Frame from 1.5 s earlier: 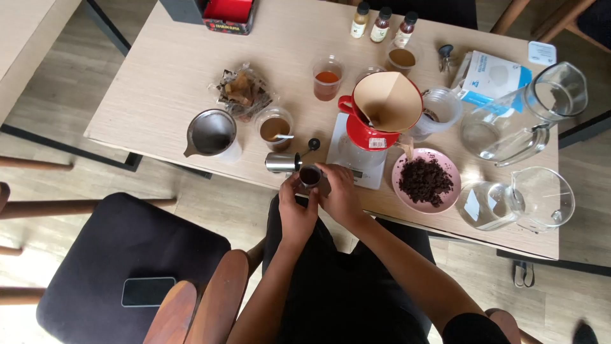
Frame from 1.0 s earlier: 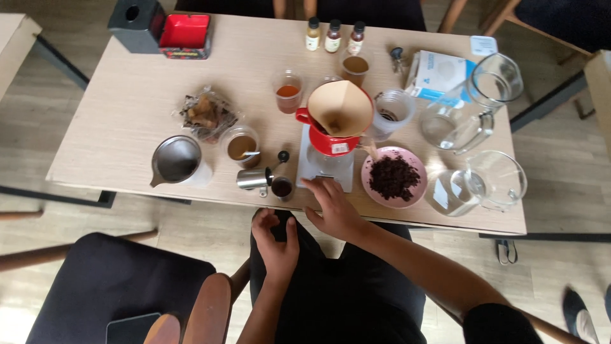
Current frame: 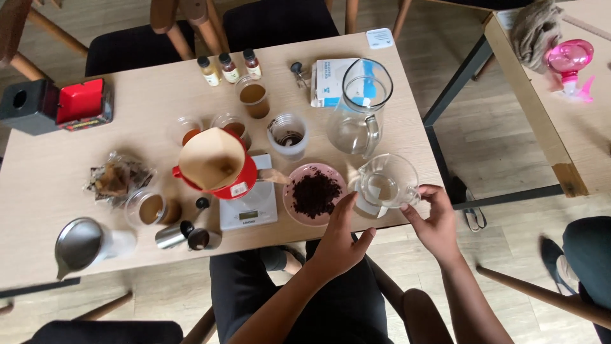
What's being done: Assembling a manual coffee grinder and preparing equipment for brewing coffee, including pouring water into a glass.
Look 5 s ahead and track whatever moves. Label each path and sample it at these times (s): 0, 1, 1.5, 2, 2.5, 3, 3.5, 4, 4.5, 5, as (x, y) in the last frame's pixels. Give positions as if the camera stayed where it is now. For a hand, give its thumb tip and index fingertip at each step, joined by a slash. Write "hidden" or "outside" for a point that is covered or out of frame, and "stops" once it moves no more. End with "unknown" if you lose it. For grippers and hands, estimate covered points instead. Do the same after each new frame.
short glass water carafe with handle: (384, 186) (401, 200) (312, 162) (281, 158) (274, 146) (276, 148) (284, 146) (282, 145) (280, 145) (276, 141)
left hand: (372, 230)/(356, 194) (356, 252)/(349, 208) (260, 240)/(242, 203) (232, 225)/(219, 187) (225, 202)/(223, 170) (238, 201)/(237, 165) (261, 199)/(257, 172) (262, 195)/(263, 170) (263, 195)/(261, 167) (258, 195)/(256, 168)
right hand: (404, 205)/(416, 191) (408, 228)/(439, 228) (293, 193)/(319, 189) (256, 179)/(276, 163) (240, 160)/(263, 141) (239, 157)/(259, 137) (238, 154)/(255, 132) (229, 152)/(244, 132) (223, 153)/(236, 133) (215, 153)/(228, 130)

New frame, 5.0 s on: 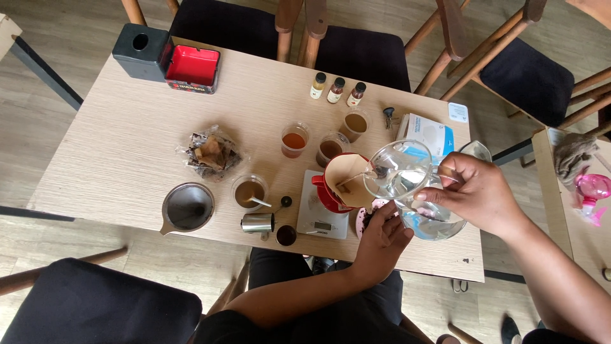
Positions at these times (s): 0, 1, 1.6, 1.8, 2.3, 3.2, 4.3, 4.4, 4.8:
short glass water carafe with handle: (414, 188) (423, 175) (423, 190) (420, 195) (409, 194) (407, 168) (431, 177) (432, 179) (435, 189)
left hand: (408, 232)/(394, 204) (417, 224)/(412, 199) (418, 239)/(408, 216) (417, 244)/(406, 220) (407, 246)/(395, 217) (409, 223)/(396, 197) (436, 229)/(432, 203) (435, 232)/(431, 205) (437, 242)/(431, 217)
right hand: (421, 199)/(449, 190) (430, 183)/(461, 176) (431, 200)/(460, 193) (427, 205)/(456, 197) (415, 206)/(444, 197) (412, 174)/(443, 166) (435, 182)/(466, 175) (436, 184)/(466, 177) (439, 197)/(472, 190)

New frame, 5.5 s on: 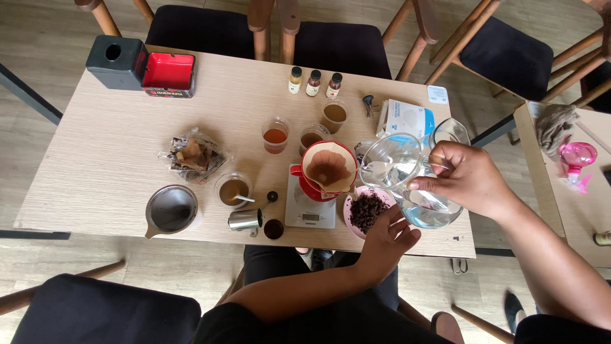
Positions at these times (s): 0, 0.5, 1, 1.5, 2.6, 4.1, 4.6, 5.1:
short glass water carafe with handle: (411, 179) (406, 186) (399, 186) (390, 184) (380, 156) (386, 136) (393, 136) (399, 142)
left hand: (417, 230)/(410, 205) (416, 237)/(412, 215) (409, 240)/(392, 212) (404, 239)/(394, 208) (396, 218)/(377, 185) (398, 193)/(381, 169) (404, 193)/(391, 166) (410, 199)/(398, 172)
right hand: (413, 187)/(444, 177) (410, 194)/(440, 184) (405, 196)/(434, 185) (393, 193)/(420, 180) (380, 163)/(414, 149) (384, 137)/(413, 123) (391, 138)/(420, 125) (399, 144)/(427, 130)

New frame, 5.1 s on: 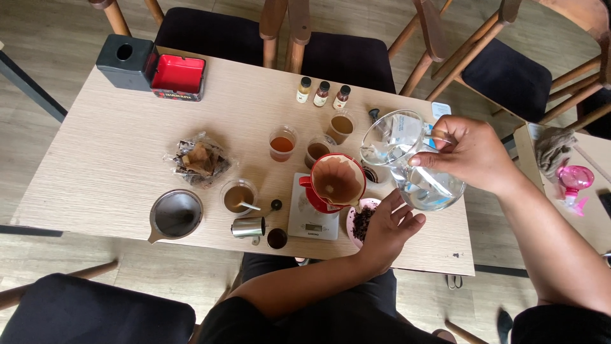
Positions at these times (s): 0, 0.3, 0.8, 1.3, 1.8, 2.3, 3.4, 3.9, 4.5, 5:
short glass water carafe with handle: (412, 160) (416, 164) (417, 175) (404, 188) (440, 195) (455, 234) (443, 237) stops
left hand: (421, 217)/(408, 188) (426, 222)/(415, 192) (429, 233)/(423, 205) (411, 241)/(407, 213) (411, 248)/(392, 211) (468, 256)/(462, 214) (454, 245)/(460, 221) (452, 243)/(456, 220) (446, 276)/(443, 241) (337, 227)/(316, 184)
right hand: (414, 162)/(443, 151) (419, 169)/(447, 157) (421, 182)/(449, 171) (415, 196)/(443, 189) (469, 213)/(496, 213) (497, 251)/(495, 248) (473, 248)/(472, 255) (471, 245)/(469, 249) (544, 272)/(538, 264) (388, 229)/(396, 203)

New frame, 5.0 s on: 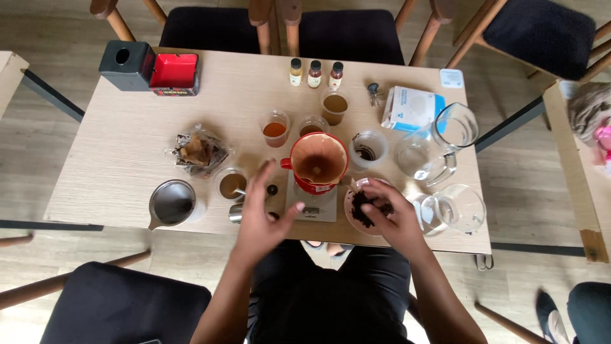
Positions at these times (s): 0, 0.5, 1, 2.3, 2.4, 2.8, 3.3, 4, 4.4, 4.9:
left hand: (300, 205)/(274, 162) (310, 188)/(295, 139) (308, 183)/(299, 149) (303, 185)/(294, 150) (308, 190)/(300, 153) (306, 185)/(298, 148) (304, 183)/(294, 147) (310, 189)/(303, 153) (308, 187)/(299, 150) (310, 183)/(299, 141)
right hand: (362, 205)/(369, 179) (319, 186)/(336, 136) (321, 185)/(336, 139) (318, 187)/(332, 141) (324, 191)/(337, 143) (323, 188)/(336, 142) (321, 185)/(334, 138) (329, 191)/(341, 143) (326, 188)/(338, 141) (330, 186)/(343, 134)

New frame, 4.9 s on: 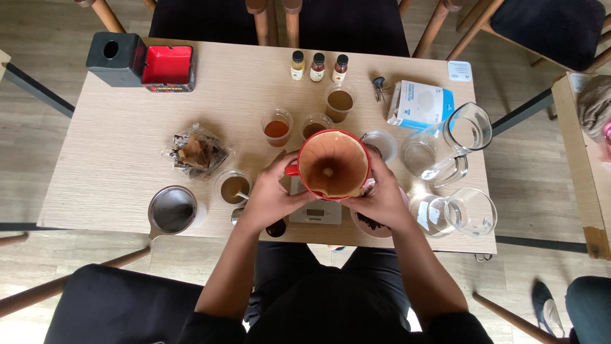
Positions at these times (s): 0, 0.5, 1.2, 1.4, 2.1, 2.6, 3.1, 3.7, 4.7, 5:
red coffee dripper with paper filter: (333, 165) (334, 160) (333, 169) (339, 165) (335, 170) (333, 166) (334, 168) (340, 165) (395, 130) (394, 133)
left hand: (321, 196)/(310, 152) (319, 192)/(309, 148) (318, 199)/(312, 157) (324, 200)/(315, 149) (321, 200)/(314, 157) (319, 197)/(313, 155) (320, 199)/(314, 157) (323, 201)/(314, 151) (375, 157)/(370, 113) (379, 159)/(372, 117)
right hand: (342, 199)/(357, 145) (338, 194)/(357, 140) (339, 201)/(355, 152) (338, 203)/(361, 143) (340, 200)/(355, 151) (338, 196)/(355, 147) (337, 196)/(351, 152) (341, 202)/(370, 138) (386, 158)/(434, 124) (383, 160)/(431, 127)

